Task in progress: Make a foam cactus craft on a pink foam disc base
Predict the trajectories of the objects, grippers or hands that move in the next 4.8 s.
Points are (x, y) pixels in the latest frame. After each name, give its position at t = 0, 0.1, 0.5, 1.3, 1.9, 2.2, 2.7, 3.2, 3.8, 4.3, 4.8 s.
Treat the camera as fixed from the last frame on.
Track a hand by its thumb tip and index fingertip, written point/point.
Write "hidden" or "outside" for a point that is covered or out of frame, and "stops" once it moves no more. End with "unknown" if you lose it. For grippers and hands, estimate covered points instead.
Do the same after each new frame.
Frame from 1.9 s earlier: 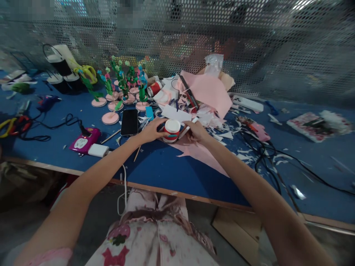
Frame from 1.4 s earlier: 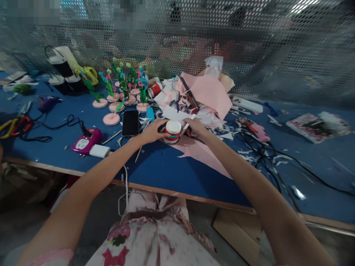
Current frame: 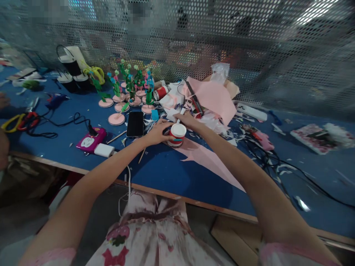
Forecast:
white marker pen: (181, 116) (181, 114) (174, 114) (188, 117) (202, 135) (200, 146) (184, 158) (171, 155) (191, 158) (197, 137) (192, 128)

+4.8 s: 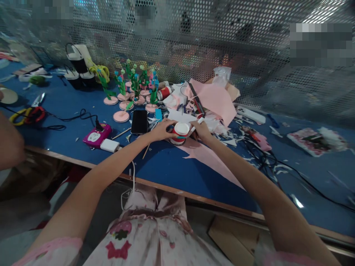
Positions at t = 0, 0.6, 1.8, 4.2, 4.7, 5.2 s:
white marker pen: (195, 127) (189, 118) (168, 114) hidden hidden hidden
left hand: (178, 137)/(180, 125) (178, 137)/(180, 124) (179, 137)/(180, 124) (179, 127)/(183, 127) (179, 130)/(182, 128) (180, 132)/(184, 128)
right hand: (189, 122)/(191, 130) (182, 117)/(185, 123) (163, 122)/(166, 124) unknown

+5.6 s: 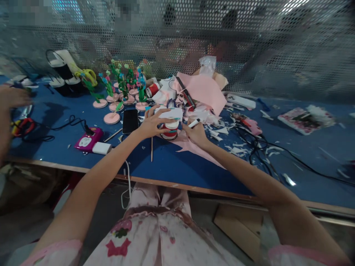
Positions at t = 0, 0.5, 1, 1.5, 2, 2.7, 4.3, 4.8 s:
red and white paper cup: (170, 129) (168, 127) (154, 111) (158, 113) (156, 110) (175, 124) (166, 126) (166, 126)
white marker pen: (192, 124) (193, 130) (195, 128) (198, 127) (195, 124) (189, 133) (154, 124) (154, 124)
green foam cactus with blue flower on pink disc: (118, 109) (118, 109) (118, 109) (118, 109) (118, 109) (118, 109) (115, 106) (138, 99)
left hand: (169, 129)/(173, 122) (167, 126)/(168, 112) (155, 114)/(147, 102) (161, 126)/(150, 123) (162, 121)/(161, 124) (168, 125)/(167, 131) (114, 118)/(102, 107) (143, 119)/(123, 98)
right hand: (180, 123)/(189, 129) (188, 123)/(195, 132) (189, 122)/(195, 129) (198, 120)/(191, 126) (196, 119)/(193, 124) (185, 130)/(186, 135) (113, 100)/(118, 103) (135, 94)/(139, 92)

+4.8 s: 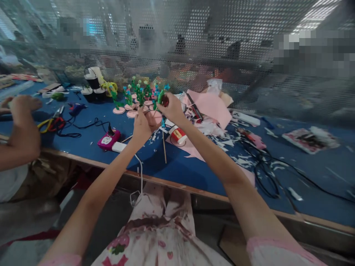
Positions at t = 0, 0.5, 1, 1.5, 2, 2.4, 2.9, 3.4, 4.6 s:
green foam cactus with blue flower on pink disc: (158, 108) (204, 122) (211, 129) (193, 134) stops
left hand: (160, 124)/(146, 106) (202, 143)/(194, 125) (210, 145)/(202, 126) (188, 148)/(188, 130) (185, 147)/(183, 131) (190, 159)/(189, 141) (191, 162)/(194, 148) unknown
right hand: (156, 104)/(159, 102) (198, 124)/(203, 118) (207, 131)/(208, 131) (191, 136)/(191, 136) (189, 137)/(191, 137) stops

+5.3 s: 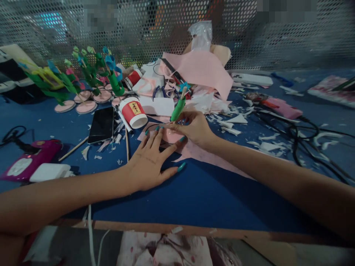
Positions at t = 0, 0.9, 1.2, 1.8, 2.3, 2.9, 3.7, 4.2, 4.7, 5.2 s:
right hand: (163, 127)/(175, 127) (164, 129)/(173, 126) (166, 129)/(168, 124) (166, 128)/(174, 127) (168, 128)/(169, 123) (164, 130)/(171, 125) (165, 128)/(173, 124) (166, 130)/(173, 126) (168, 128)/(170, 125) (165, 131)/(170, 123)

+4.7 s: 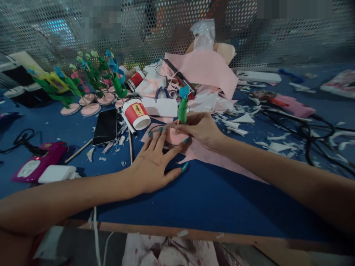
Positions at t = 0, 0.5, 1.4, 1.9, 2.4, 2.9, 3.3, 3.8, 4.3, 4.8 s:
green foam cactus with blue flower on pink disc: (182, 116) (179, 117) (176, 117) (181, 115) (177, 119) (178, 115) (178, 117) (180, 117) (174, 118) (176, 116)

